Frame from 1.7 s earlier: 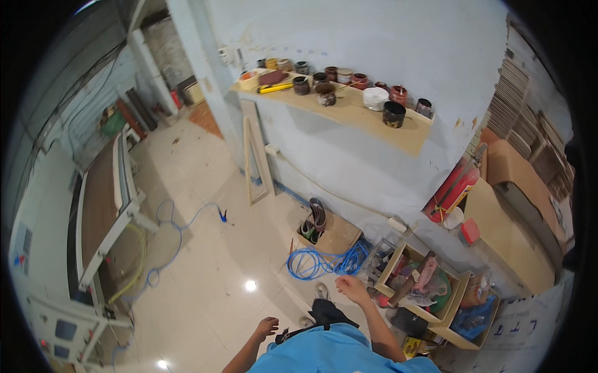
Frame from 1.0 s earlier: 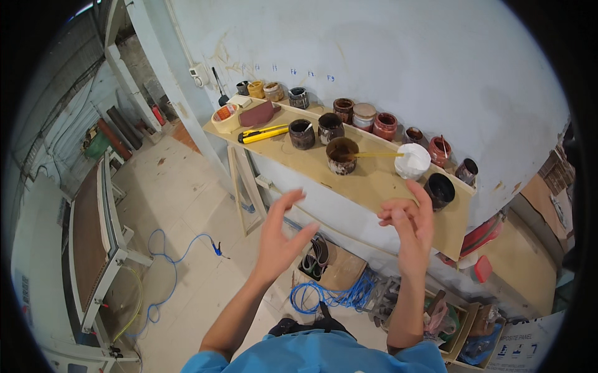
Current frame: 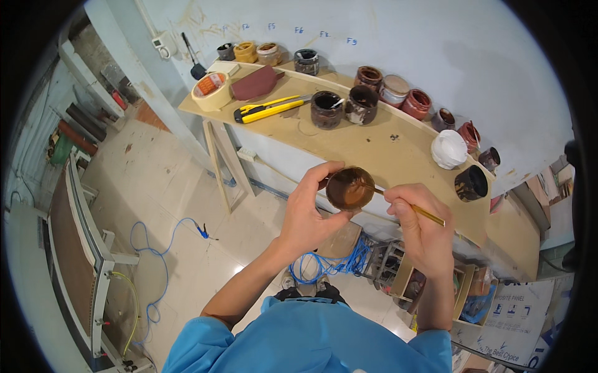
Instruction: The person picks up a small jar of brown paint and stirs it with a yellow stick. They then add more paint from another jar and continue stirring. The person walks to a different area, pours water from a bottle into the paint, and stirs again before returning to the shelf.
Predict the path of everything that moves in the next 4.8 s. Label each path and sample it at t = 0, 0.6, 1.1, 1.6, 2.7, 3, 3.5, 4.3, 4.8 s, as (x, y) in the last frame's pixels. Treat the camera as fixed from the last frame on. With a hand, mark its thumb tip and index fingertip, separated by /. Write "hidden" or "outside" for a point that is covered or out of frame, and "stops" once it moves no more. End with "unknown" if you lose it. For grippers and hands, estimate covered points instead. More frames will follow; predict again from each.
wide paint-stained mixing jar: (349, 189) (330, 205) (330, 217) (336, 225) (400, 154) (393, 151) (398, 152) (403, 148) (403, 148)
yellow stirring stick: (404, 203) (370, 211) (364, 222) (375, 225) (439, 164) (439, 164) (439, 164) (439, 164) (443, 156)
brown pigment jar: (368, 79) (368, 79) (368, 79) (368, 79) (368, 79) (368, 79) (368, 79) (350, 58) (344, 63)
left hand: (349, 212)/(339, 164) (330, 228)/(323, 181) (332, 241)/(328, 194) (338, 245)/(336, 199) (385, 180)/(374, 135) (343, 171)/(339, 146) (336, 80)/(332, 58) (349, 78)/(353, 48) (342, 93)/(341, 48)
right hand: (397, 200)/(389, 196) (360, 210)/(358, 204) (352, 217)/(349, 213) (369, 221)/(360, 223) (389, 181)/(414, 155) (380, 177)/(409, 155) (380, 176)/(413, 154) (391, 182)/(424, 154) (439, 160)/(428, 155)

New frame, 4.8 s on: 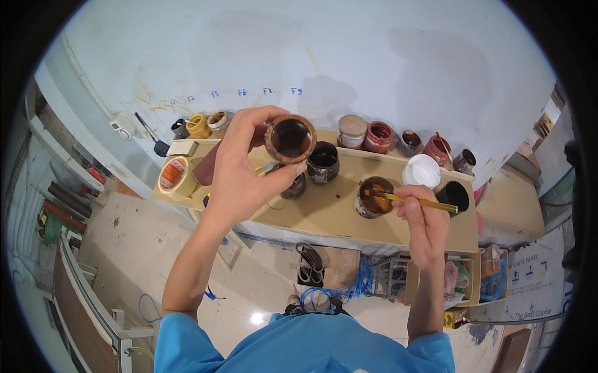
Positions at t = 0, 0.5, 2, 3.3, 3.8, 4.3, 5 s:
yellow stirring stick: (413, 200) (437, 194) (437, 192) (397, 206) (396, 206) (403, 228) (400, 215)
brown pigment jar: (290, 139) (333, 197) (334, 202) (332, 202) (333, 199) (336, 201) (341, 208)
left hand: (297, 166)/(283, 116) (335, 222)/(329, 173) (334, 221)/(326, 181) (332, 218)/(323, 179) (334, 220)/(322, 177) (339, 222)/(325, 180) (335, 222)/(332, 185)
right hand: (411, 199)/(399, 193) (449, 187)/(431, 185) (460, 195)/(441, 185) (400, 201)/(378, 198) (410, 202)/(389, 196) (397, 227)/(387, 219) (400, 207)/(379, 209)

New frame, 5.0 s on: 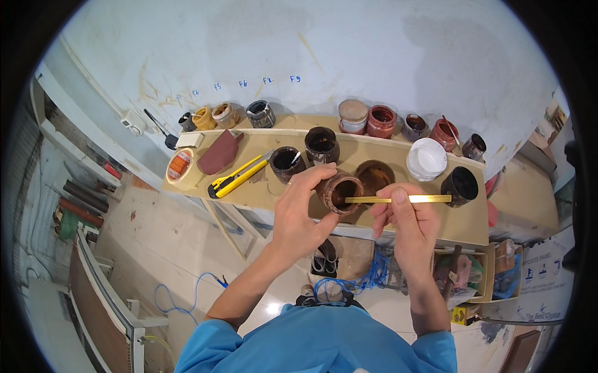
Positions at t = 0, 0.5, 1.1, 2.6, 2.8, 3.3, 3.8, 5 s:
yellow stirring stick: (397, 200) (393, 201) (390, 237) (389, 218) (390, 230) (383, 248) (380, 254) (391, 209)
brown pigment jar: (341, 193) (336, 190) (341, 201) (327, 202) (328, 201) (330, 206) (334, 210) (340, 202)
left hand: (336, 208)/(330, 170) (339, 210)/(324, 169) (340, 216)/(331, 178) (340, 220)/(319, 180) (339, 219)/(319, 182) (340, 222)/(322, 185) (339, 225)/(323, 190) (348, 224)/(327, 184)
right hand: (400, 192)/(379, 194) (413, 201)/(392, 192) (367, 238)/(362, 224) (402, 221)/(386, 211) (387, 232)/(379, 222) (370, 248)/(367, 236) (367, 250)/(365, 239) (417, 208)/(396, 204)

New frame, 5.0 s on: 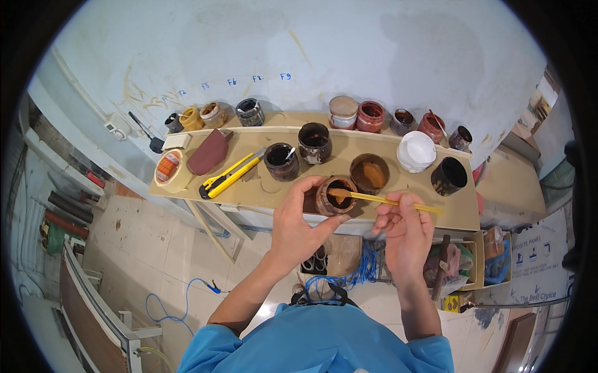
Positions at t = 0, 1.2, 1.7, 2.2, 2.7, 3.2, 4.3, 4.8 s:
yellow stirring stick: (386, 200) (427, 164) (408, 165) (405, 161) (407, 168) (406, 172) (410, 169) (410, 169)
brown pigment jar: (335, 196) (335, 187) (298, 175) (275, 106) (288, 108) (291, 112) stops
left hand: (343, 218)/(322, 179) (345, 208)/(318, 173) (310, 199)/(283, 158) (289, 118)/(268, 100) (298, 120)/(278, 103) (280, 113)/(265, 98) (366, 200)/(347, 159) (369, 194)/(347, 155)
right hand: (411, 198)/(390, 195) (452, 159)/(430, 157) (398, 159)/(392, 169) (396, 159)/(392, 161) (393, 169)/(389, 165) (394, 175)/(390, 165) (408, 202)/(409, 183) (436, 117)/(436, 108)

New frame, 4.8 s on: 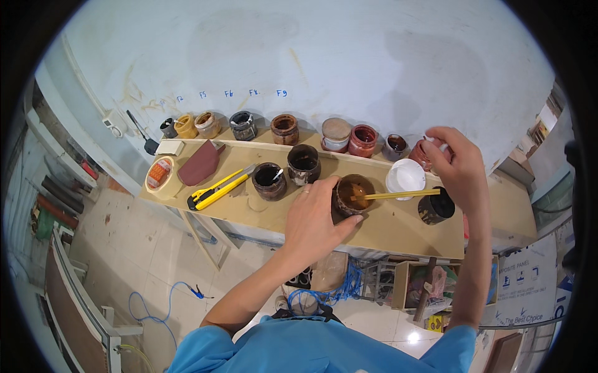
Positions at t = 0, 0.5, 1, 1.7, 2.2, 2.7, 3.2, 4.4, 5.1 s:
yellow stirring stick: (396, 195) (396, 195) (396, 195) (396, 195) (396, 195) (394, 195) (409, 192) (402, 196) (404, 199)
small jar of dark paint: (394, 147) (397, 146) (403, 130) (329, 240) (306, 238) (330, 224) (327, 216) (326, 204) (339, 202)
left hand: (355, 218)/(336, 178) (358, 219)/(337, 179) (360, 220)/(342, 180) (333, 272)/(319, 214) (315, 258)/(299, 219) (334, 246)/(325, 204) (334, 239)/(322, 198) (329, 222)/(318, 184) (357, 214)/(326, 184)
right hand: (429, 146)/(431, 136) (397, 154)/(413, 144) (410, 131)/(418, 119) (336, 265)/(329, 223) (326, 268)/(334, 234) (394, 188)/(385, 182) (423, 183)/(406, 181) (415, 190)/(397, 190) (413, 192)/(396, 194)

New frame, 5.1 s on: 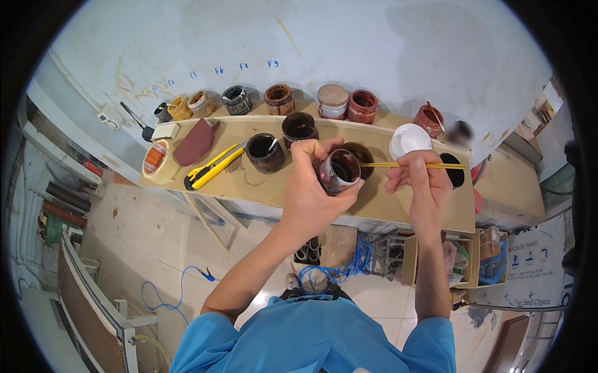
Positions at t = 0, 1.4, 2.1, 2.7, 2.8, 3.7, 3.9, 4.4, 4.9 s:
yellow stirring stick: (409, 165) (437, 145) (394, 178) (390, 174) (389, 174) (372, 187) (372, 188) (371, 195) (365, 228)
small jar of dark paint: (339, 171) (342, 170) (324, 177) (321, 179) (321, 178) (314, 177) (316, 177) (312, 174) (320, 177)
left hand: (360, 183)/(324, 153) (357, 183)/(329, 150) (338, 195)/(314, 158) (328, 193)/(309, 159) (327, 193)/(309, 160) (328, 192)/(305, 159) (328, 191)/(304, 158) (328, 190)/(303, 157) (324, 192)/(309, 159)
right hand: (418, 158)/(400, 161) (455, 131)/(435, 134) (396, 167)/(379, 168) (397, 158)/(377, 167) (397, 158)/(376, 167) (388, 179)/(365, 177) (387, 182)/(365, 178) (379, 192)/(361, 186) (349, 235)/(347, 222)

